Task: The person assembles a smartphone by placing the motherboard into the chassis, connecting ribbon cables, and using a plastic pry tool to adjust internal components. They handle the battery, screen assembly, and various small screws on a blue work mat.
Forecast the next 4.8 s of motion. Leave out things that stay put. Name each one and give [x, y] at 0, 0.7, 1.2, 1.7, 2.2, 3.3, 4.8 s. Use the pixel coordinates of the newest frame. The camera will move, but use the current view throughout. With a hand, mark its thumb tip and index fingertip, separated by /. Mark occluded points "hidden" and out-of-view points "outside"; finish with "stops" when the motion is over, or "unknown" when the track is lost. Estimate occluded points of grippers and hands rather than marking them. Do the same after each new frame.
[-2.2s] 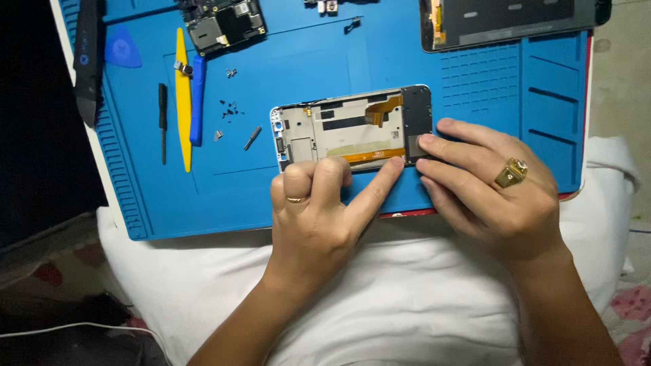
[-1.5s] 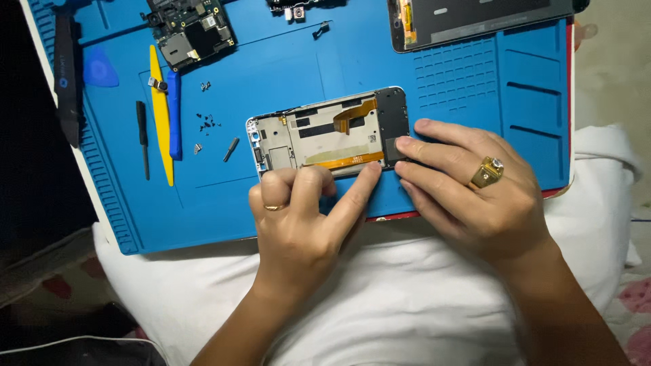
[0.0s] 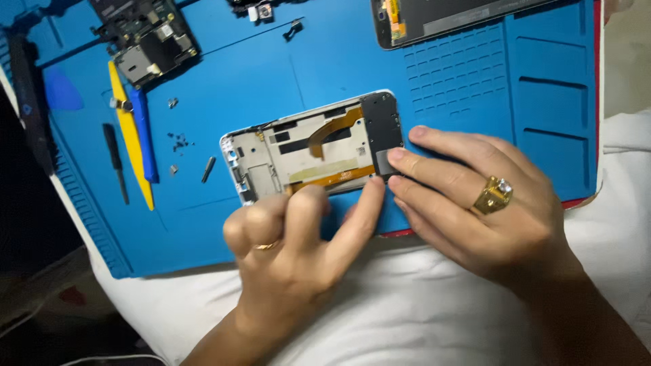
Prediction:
white-edged phone chassis: [313, 148] [319, 145] [314, 147] [306, 156] [307, 153] [304, 162] [322, 146]
phone motherboard: [153, 47] [153, 47] [153, 47] [153, 47] [153, 47] [153, 47] [87, 110]
left hand: [351, 192]/[376, 185] [255, 188]/[248, 190] [268, 195]/[251, 197] [268, 191]/[252, 206] [275, 196]/[250, 199] [143, 205]/[153, 195] [95, 126]/[76, 109]
right hand: [395, 193]/[395, 183] [400, 161]/[381, 154] [370, 168]/[373, 160] [312, 186]/[305, 191] [321, 182]/[299, 189] [309, 194]/[286, 197] [318, 206]/[294, 119]

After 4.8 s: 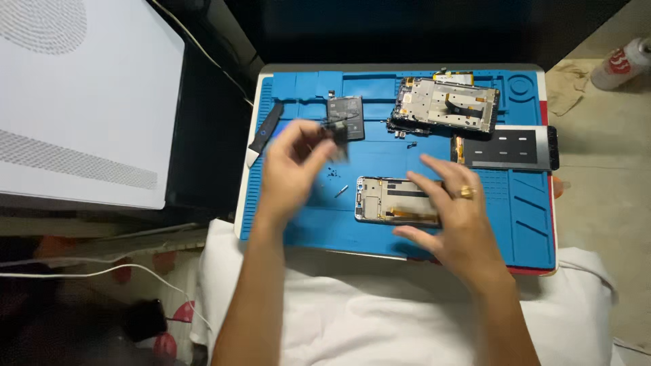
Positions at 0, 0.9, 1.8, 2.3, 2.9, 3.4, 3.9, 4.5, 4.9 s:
phone motherboard: [332, 140] [377, 190] [355, 184] [372, 190] [393, 197] [366, 207] [357, 197] [342, 181] [354, 194]
left hand: [334, 147]/[331, 138] [375, 217]/[376, 159] [358, 213]/[345, 161] [366, 234]/[364, 171] [378, 236]/[379, 171] [363, 218]/[368, 194] [351, 218]/[353, 171] [345, 207]/[343, 160] [353, 212]/[358, 171]
right hand: [397, 231]/[411, 175] [396, 192]/[396, 205] [380, 226]/[384, 186] [382, 206]/[384, 206] [400, 191]/[402, 204] [379, 215]/[377, 218] [366, 220]/[371, 201] [361, 217]/[364, 210] [370, 220]/[372, 220]

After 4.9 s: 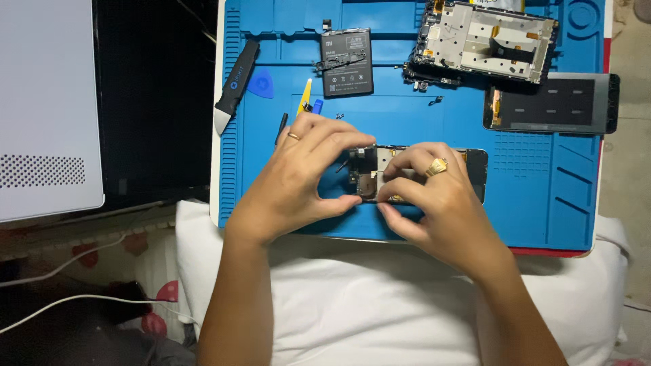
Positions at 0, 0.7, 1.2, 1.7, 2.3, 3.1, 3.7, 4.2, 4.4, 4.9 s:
phone motherboard: [364, 173] [375, 176] [377, 175] [378, 174] [377, 176] [358, 169] [377, 175] stops
left hand: [361, 195]/[371, 145] [374, 207]/[384, 150] [371, 203]/[384, 145] [371, 201]/[386, 143] [372, 200]/[389, 151] [354, 201]/[361, 132] [368, 202]/[385, 142] [368, 199]/[387, 142] [371, 198]/[387, 143] [377, 201]/[389, 146]
right hand: [380, 202]/[385, 203] [404, 202]/[404, 205] [407, 200]/[406, 204] [407, 200]/[407, 203] [406, 200]/[406, 203] [408, 200]/[406, 206] [406, 201]/[405, 205] stops

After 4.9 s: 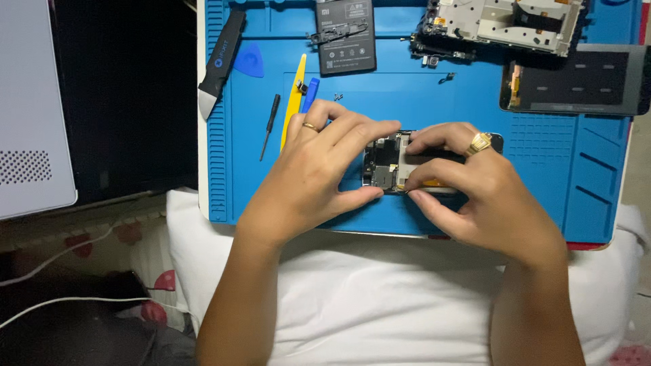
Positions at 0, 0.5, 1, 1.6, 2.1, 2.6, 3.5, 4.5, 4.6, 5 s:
white-edged phone chassis: [432, 163] [432, 161] [434, 161] [433, 163] [433, 163] [442, 159] stops
phone motherboard: [381, 164] [382, 162] [382, 161] [384, 162] [383, 161] [391, 152] stops
black iFixit pry tool with metal blade: [221, 63] [221, 63] [221, 63] [221, 63] [221, 63] [221, 63] [225, 75] [256, 107] [259, 106] [319, 149]
left hand: [381, 190]/[395, 129] [381, 189]/[395, 125] [385, 175]/[387, 152] [333, 118]/[353, 117] [351, 139]/[366, 137] [338, 123]/[352, 113] [230, 88]/[203, 46] [277, 111]/[271, 102] [277, 118]/[274, 104] [317, 150]/[346, 122]
right hand: [414, 188]/[413, 190] [417, 187]/[416, 191] [418, 185]/[415, 190] [392, 195]/[389, 168] [395, 195]/[393, 168] [401, 179]/[406, 145] [397, 174]/[395, 157] [386, 190]/[406, 162] [387, 193]/[415, 160] [399, 180]/[422, 160]

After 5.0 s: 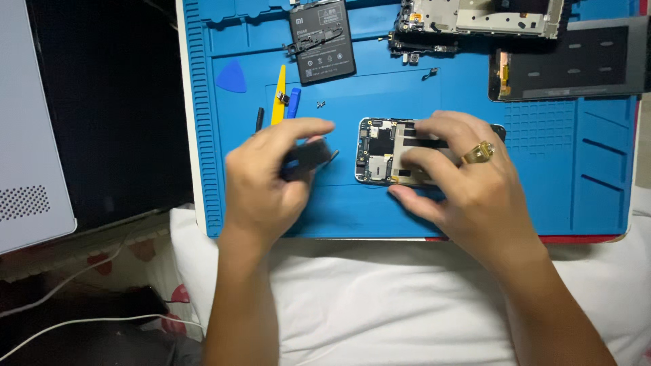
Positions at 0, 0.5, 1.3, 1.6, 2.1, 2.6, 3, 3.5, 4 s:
black iFixit pry tool with metal blade: [302, 160] [345, 156] [227, 118] stops
left hand: [303, 160]/[328, 130] [342, 165]/[359, 121] [235, 112]/[215, 87] [358, 171]/[355, 161] [358, 182]/[349, 173] [364, 179]/[351, 178] [358, 178]/[348, 176] [361, 172]/[348, 174] [364, 177]/[365, 155]
right hand: [391, 182]/[412, 161] [391, 181]/[407, 156] [391, 183]/[401, 151] [391, 184]/[401, 143] stops

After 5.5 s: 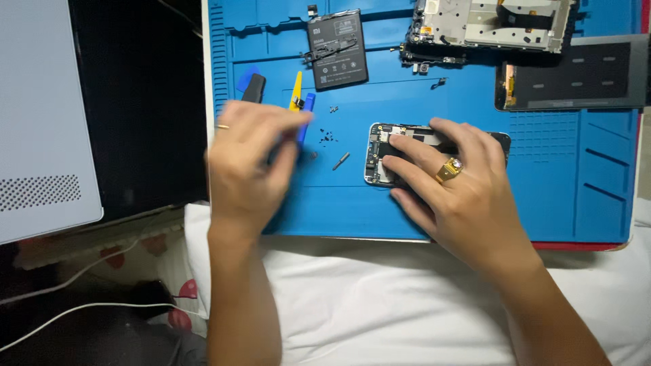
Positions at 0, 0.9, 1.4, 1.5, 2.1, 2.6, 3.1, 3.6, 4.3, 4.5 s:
black iFixit pry tool with metal blade: [247, 107] [221, 105] [310, 119] [319, 121] [324, 128] [298, 125] [324, 133] stops
left hand: [289, 131]/[310, 118] [226, 105]/[218, 99] [335, 133]/[279, 87] [344, 136]/[288, 86] [342, 140]/[286, 74] [315, 132]/[247, 75] [339, 143]/[288, 79] [338, 143]/[289, 81] [334, 141]/[284, 79] [332, 140]/[283, 81]
right hand: [394, 183]/[390, 160] [396, 184]/[390, 161] [395, 187]/[394, 165] [395, 187]/[395, 166] [395, 185]/[396, 166] [395, 185]/[400, 164] [394, 184]/[403, 171] stops

